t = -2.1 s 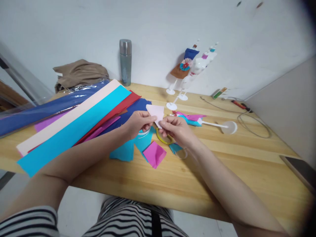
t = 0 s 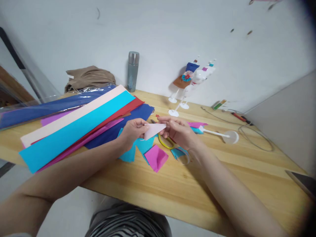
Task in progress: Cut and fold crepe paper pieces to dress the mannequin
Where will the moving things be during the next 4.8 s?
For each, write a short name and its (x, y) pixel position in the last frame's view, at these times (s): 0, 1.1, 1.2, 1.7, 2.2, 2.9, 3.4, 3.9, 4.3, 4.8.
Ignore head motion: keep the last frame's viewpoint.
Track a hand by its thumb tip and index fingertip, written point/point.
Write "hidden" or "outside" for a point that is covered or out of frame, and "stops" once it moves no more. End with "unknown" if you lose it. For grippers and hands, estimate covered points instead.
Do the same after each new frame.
pale pink crepe paper piece: (154, 130) (152, 129) (153, 129) (154, 132) (156, 134) (155, 125) (154, 124) (152, 126) stops
left hand: (153, 127)/(148, 127) (154, 130)/(147, 134) (154, 132)/(148, 134) (156, 139)/(153, 136) (155, 133)/(153, 131) (156, 126)/(151, 133) (156, 127)/(153, 131) (158, 130)/(153, 132) (154, 126)/(151, 134) (152, 134)/(152, 131)
right hand: (164, 122)/(158, 121) (153, 130)/(158, 135) (153, 132)/(160, 135) (154, 132)/(161, 136) (155, 132)/(164, 136) (150, 131)/(158, 130) (149, 131)/(159, 136) (149, 134)/(157, 136) (149, 135)/(157, 136) (148, 136)/(155, 137)

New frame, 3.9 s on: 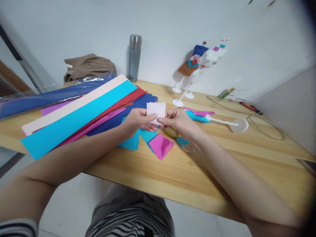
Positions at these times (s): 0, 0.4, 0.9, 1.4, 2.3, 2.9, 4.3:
left hand: (163, 116)/(157, 120) (159, 112)/(155, 121) (156, 121)/(156, 119) (157, 122)/(155, 119) (156, 121)/(155, 120) (158, 109)/(155, 118) (161, 123)/(157, 124)

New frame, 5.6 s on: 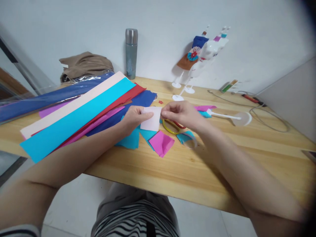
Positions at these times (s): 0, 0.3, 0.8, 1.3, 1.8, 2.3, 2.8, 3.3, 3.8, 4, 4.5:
pale pink crepe paper piece: (152, 118) (150, 116) (151, 120) (155, 124) (155, 125) (154, 126) (155, 126) (157, 128) (156, 132) stops
scissors with yellow and red handles: (170, 124) (169, 122) (177, 128) (190, 137) (183, 138) (183, 138) (183, 137) (182, 139) (180, 138) stops
left hand: (157, 117)/(154, 118) (155, 113)/(153, 115) (159, 118)/(155, 118) (160, 122)/(158, 123) (159, 124)/(159, 125) (159, 124)/(157, 125) (161, 125)/(158, 125) (162, 129)/(158, 128) (162, 131)/(156, 132) stops
right hand: (159, 115)/(164, 118) (172, 122)/(171, 122) unknown

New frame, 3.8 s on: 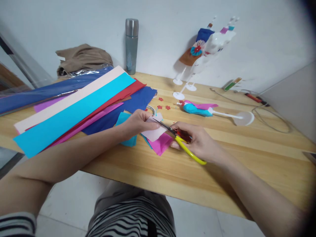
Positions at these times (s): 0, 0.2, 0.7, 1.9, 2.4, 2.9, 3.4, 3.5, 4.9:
pale pink crepe paper piece: (155, 130) (154, 130) (154, 129) (154, 120) (162, 116) (163, 116) (164, 115) (163, 116) (161, 112)
left hand: (161, 129)/(155, 130) (161, 129)/(154, 130) (161, 128)/(155, 130) (163, 118)/(156, 119) (160, 118)/(158, 114) (161, 111)/(160, 112) (162, 116)/(156, 120) (159, 115)/(154, 119) (161, 117)/(157, 119)
right hand: (164, 145)/(171, 138) (164, 144)/(170, 139) (164, 142)/(170, 140) (156, 116)/(165, 120) (168, 113)/(173, 112) (167, 116)/(171, 118) (167, 115)/(173, 117) stops

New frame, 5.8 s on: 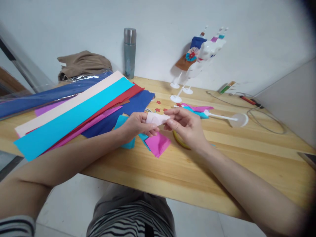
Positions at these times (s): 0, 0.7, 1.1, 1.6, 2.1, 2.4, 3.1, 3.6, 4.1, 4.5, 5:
pale pink crepe paper piece: (157, 120) (157, 125) (160, 120) (158, 128) (157, 121) (158, 124) (155, 131) (153, 137) stops
left hand: (160, 128)/(159, 124) (158, 119)/(157, 123) (159, 121)/(155, 125) (158, 121)/(152, 124) (152, 117)/(153, 116) (153, 107)/(154, 117) (160, 124)/(158, 130) (162, 131)/(156, 136) (157, 133)/(154, 137) (158, 134)/(156, 136) (164, 125)/(161, 140)
right hand: (162, 121)/(166, 115) (162, 118)/(166, 124) (162, 117)/(168, 120) (159, 126)/(163, 126) (163, 120)/(166, 118) (165, 123)/(166, 121) (165, 125)/(161, 128) (162, 130)/(160, 136) (167, 122)/(162, 133) (160, 127)/(160, 126) (161, 128)/(161, 128)

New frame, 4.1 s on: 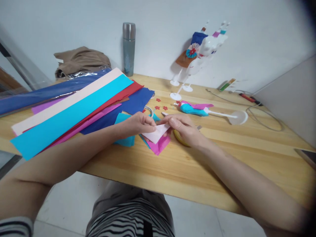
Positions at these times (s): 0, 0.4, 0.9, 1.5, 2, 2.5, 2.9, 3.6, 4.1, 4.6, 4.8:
pale pink crepe paper piece: (156, 134) (155, 133) (155, 134) (156, 136) (158, 129) (162, 118) (162, 116) (159, 130) (161, 118) (159, 121) (162, 119)
left hand: (157, 131)/(153, 135) (157, 131)/(156, 134) (164, 123)/(160, 138) (164, 133)/(155, 138) (155, 128)/(150, 131) (154, 120)/(148, 125) (153, 98)/(157, 120) (159, 122)/(147, 128) (161, 119)/(151, 127) (157, 121)/(154, 123) (157, 118)/(156, 117)
right hand: (167, 119)/(162, 131) (160, 125)/(160, 123) (161, 125)/(161, 126) (162, 124)/(159, 126) (158, 123)/(165, 124) (161, 119)/(162, 112) (165, 121)/(164, 105) (156, 128)/(164, 129) (159, 122)/(167, 123) (162, 118)/(163, 121) (168, 110)/(161, 114)

